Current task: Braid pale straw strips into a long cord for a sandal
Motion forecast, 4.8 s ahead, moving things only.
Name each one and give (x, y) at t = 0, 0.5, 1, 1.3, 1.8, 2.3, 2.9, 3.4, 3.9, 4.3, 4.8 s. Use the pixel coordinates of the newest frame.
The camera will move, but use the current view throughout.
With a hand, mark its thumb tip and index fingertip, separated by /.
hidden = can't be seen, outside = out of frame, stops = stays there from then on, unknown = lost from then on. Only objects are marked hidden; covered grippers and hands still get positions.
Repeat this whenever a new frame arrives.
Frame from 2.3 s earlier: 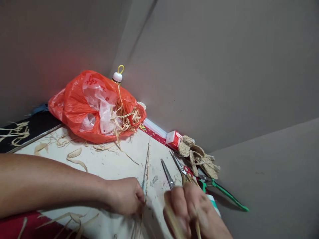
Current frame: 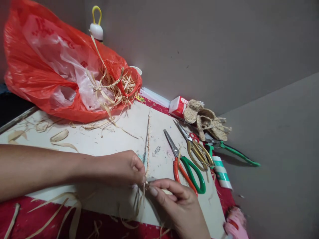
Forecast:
pale straw strip: (165, 192) (172, 192) (171, 193) (166, 210) (176, 196) (171, 215) (170, 216) (149, 189) (147, 187) (148, 187) (149, 195)
right hand: (149, 187)/(149, 192) (158, 191)/(162, 196) (159, 190)/(155, 184) (164, 183)/(153, 184) (161, 190)/(160, 190) (170, 181)/(171, 198) (167, 178)/(170, 198) (154, 194)/(157, 209) (152, 189)/(155, 203) (151, 192)/(152, 204) (152, 190)/(153, 180)

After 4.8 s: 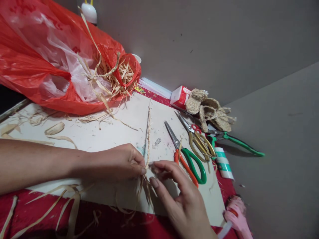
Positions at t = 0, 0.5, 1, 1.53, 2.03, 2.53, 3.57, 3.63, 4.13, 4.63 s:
left hand: (148, 175)/(139, 181) (149, 176)/(140, 182) (147, 177)/(138, 180) (146, 174)/(138, 181) (151, 181)/(136, 177) (143, 176)/(136, 181) (155, 170)/(147, 176) (159, 170)/(149, 176) (146, 172)/(141, 188) (151, 177)/(133, 183)
right hand: (151, 181)/(152, 171) (143, 176)/(143, 187) (146, 173)/(153, 190) (146, 174)/(152, 192) (146, 176)/(150, 193) (145, 175)/(146, 200) unknown

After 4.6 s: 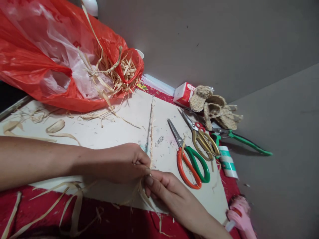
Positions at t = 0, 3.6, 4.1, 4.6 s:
right hand: (147, 176)/(148, 197) (150, 176)/(153, 197) (150, 174)/(156, 197) (151, 172)/(154, 196)

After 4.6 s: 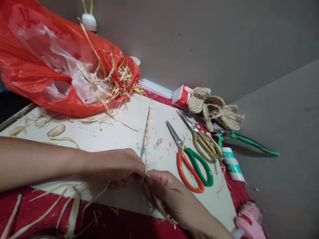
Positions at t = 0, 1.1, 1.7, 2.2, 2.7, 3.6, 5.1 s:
braided straw cord: (147, 142) (147, 144) (148, 144) (148, 145) (145, 143) (144, 159) (145, 145)
long pale straw strip: (117, 119) (117, 119) (117, 119) (117, 119) (117, 119) (111, 118) (178, 179)
left hand: (149, 176)/(139, 184) (142, 180)/(136, 187) (146, 181)/(133, 190) (151, 182)/(144, 194) (145, 183)/(144, 193) (138, 187)/(136, 188) (145, 183)/(143, 193)
right hand: (147, 173)/(150, 198) (146, 181)/(153, 203) (143, 196)/(141, 203) outside (176, 162)/(172, 160) (96, 104)/(97, 109) (180, 155)/(174, 185)

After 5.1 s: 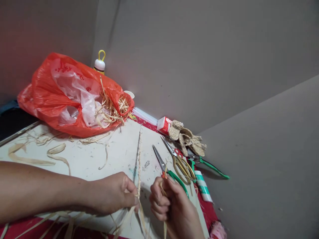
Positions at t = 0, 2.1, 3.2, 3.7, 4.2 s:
long pale straw strip: (164, 199) outside outside outside outside
right hand: (166, 177)/(162, 202) (140, 197)/(141, 211) (135, 196)/(136, 218) (136, 198)/(139, 224) (134, 200)/(132, 219)

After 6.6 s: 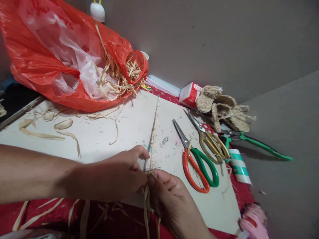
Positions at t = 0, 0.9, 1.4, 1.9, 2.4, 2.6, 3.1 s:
left hand: (145, 177)/(148, 165) (140, 170)/(138, 180) (152, 176)/(143, 179) (146, 176)/(140, 179) (144, 176)/(142, 183) (150, 176)/(144, 186) (154, 174)/(149, 183)
right hand: (149, 174)/(151, 193) (146, 174)/(151, 194) (147, 174)/(148, 191) (147, 178)/(147, 191) (148, 181)/(149, 200) (148, 188)/(147, 204) (143, 197)/(140, 200)

